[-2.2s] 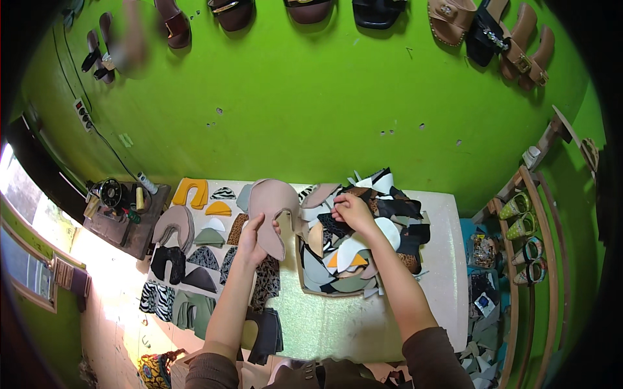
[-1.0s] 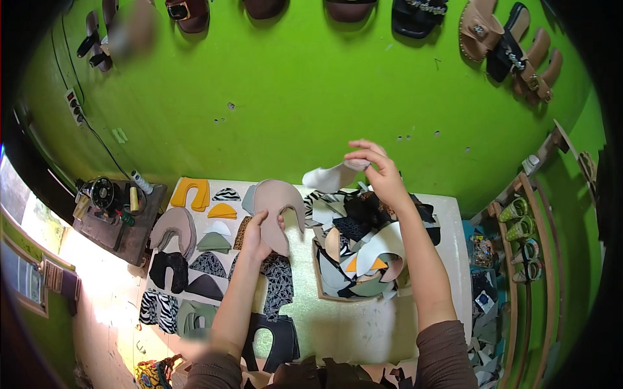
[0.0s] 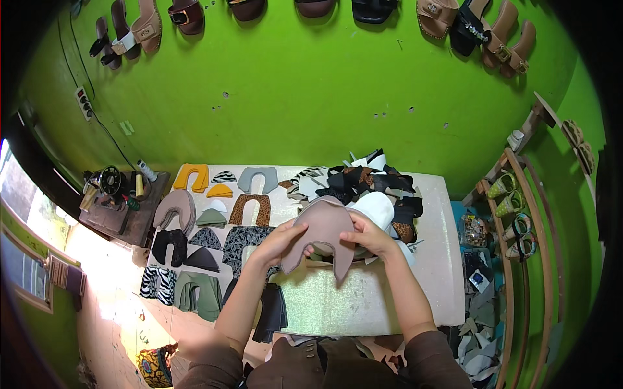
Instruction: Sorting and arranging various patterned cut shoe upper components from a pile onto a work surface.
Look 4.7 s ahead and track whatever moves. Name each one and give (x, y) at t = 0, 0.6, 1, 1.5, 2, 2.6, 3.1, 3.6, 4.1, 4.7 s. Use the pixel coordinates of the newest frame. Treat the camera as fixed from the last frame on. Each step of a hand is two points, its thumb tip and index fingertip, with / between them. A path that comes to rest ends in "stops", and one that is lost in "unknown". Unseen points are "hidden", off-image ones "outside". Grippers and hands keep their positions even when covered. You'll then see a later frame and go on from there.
taupe U-shaped shoe upper: (322, 224) (331, 250) (316, 243) (261, 241) (192, 224) (175, 201) stops
taupe U-shaped shoe upper: (330, 200) (330, 200) (330, 200) (330, 200) (330, 200) (330, 200) (330, 200) (330, 200) (330, 200) (345, 228)
left hand: (306, 223)/(312, 223) (311, 243)/(318, 247) (296, 240)/(302, 242) (235, 254)/(246, 242) (176, 235)/(184, 226) (166, 208)/(169, 200) (165, 210)/(167, 200) (186, 223)/(188, 212) (263, 237)/(267, 225) (320, 248)/(323, 238)
right hand: (342, 230)/(337, 213) (350, 231)/(344, 234) (328, 253)/(321, 247) (285, 255)/(280, 239) (208, 230)/(207, 223) (190, 204)/(188, 199) (194, 206)/(196, 196) (205, 228)/(201, 223) (273, 233)/(268, 229) (354, 223)/(359, 210)

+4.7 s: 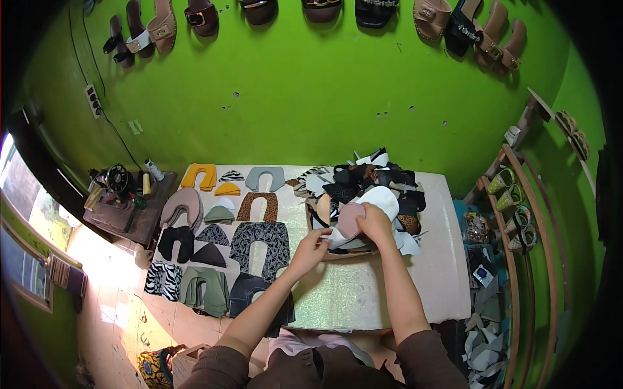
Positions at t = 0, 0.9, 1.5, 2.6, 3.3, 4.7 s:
taupe U-shaped shoe upper: (350, 219) (346, 219) (335, 245) (253, 233) (173, 203) (176, 195)
left hand: (326, 240)/(329, 231) (325, 234)/(333, 234) (319, 235)/(333, 239) (236, 253)/(248, 244) (166, 218)/(172, 214) (169, 209)/(168, 199)
right hand: (359, 216)/(363, 204) (364, 207)/(357, 208) (351, 230)/(343, 230) (281, 246)/(276, 236) (200, 215)/(198, 207) (202, 214)/(205, 202)

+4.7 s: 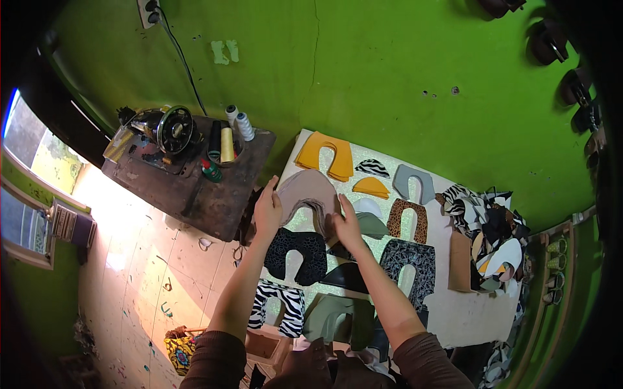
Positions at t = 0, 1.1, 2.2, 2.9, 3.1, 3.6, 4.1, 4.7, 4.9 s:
taupe shoe upper with white backing: (506, 255) (506, 255) (503, 259) (492, 269) (494, 272) (486, 287) (483, 279) (453, 286) (437, 286)
left hand: (272, 198)/(272, 181) (432, 301)/(439, 286) (491, 272)/(488, 268) (486, 272)/(481, 270) (483, 275)/(480, 271) (482, 285)/(479, 281) (467, 288)/(467, 281) (431, 313)/(434, 296) (407, 312)/(410, 298)
right hand: (331, 214)/(334, 196) (428, 302)/(434, 286) (504, 267)/(506, 264) (474, 305)/(477, 302) (480, 306)/(483, 303) (493, 290)/(489, 279) (493, 292)/(487, 277) (463, 296)/(461, 275) (450, 295)/(448, 273)

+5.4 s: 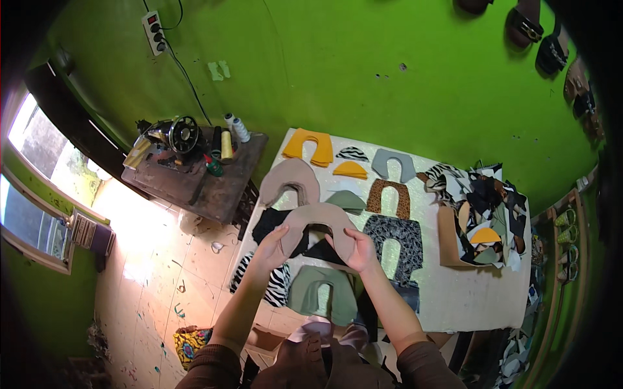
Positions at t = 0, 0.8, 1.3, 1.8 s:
taupe shoe upper with white backing: (318, 215) (294, 173) stops
left hand: (289, 227)/(298, 219) (277, 184)/(281, 178) (268, 193)/(269, 180) (369, 228)/(376, 223)
right hand: (348, 231)/(341, 216) (317, 186)/(317, 177) (342, 201)/(344, 187) (391, 236)/(387, 224)

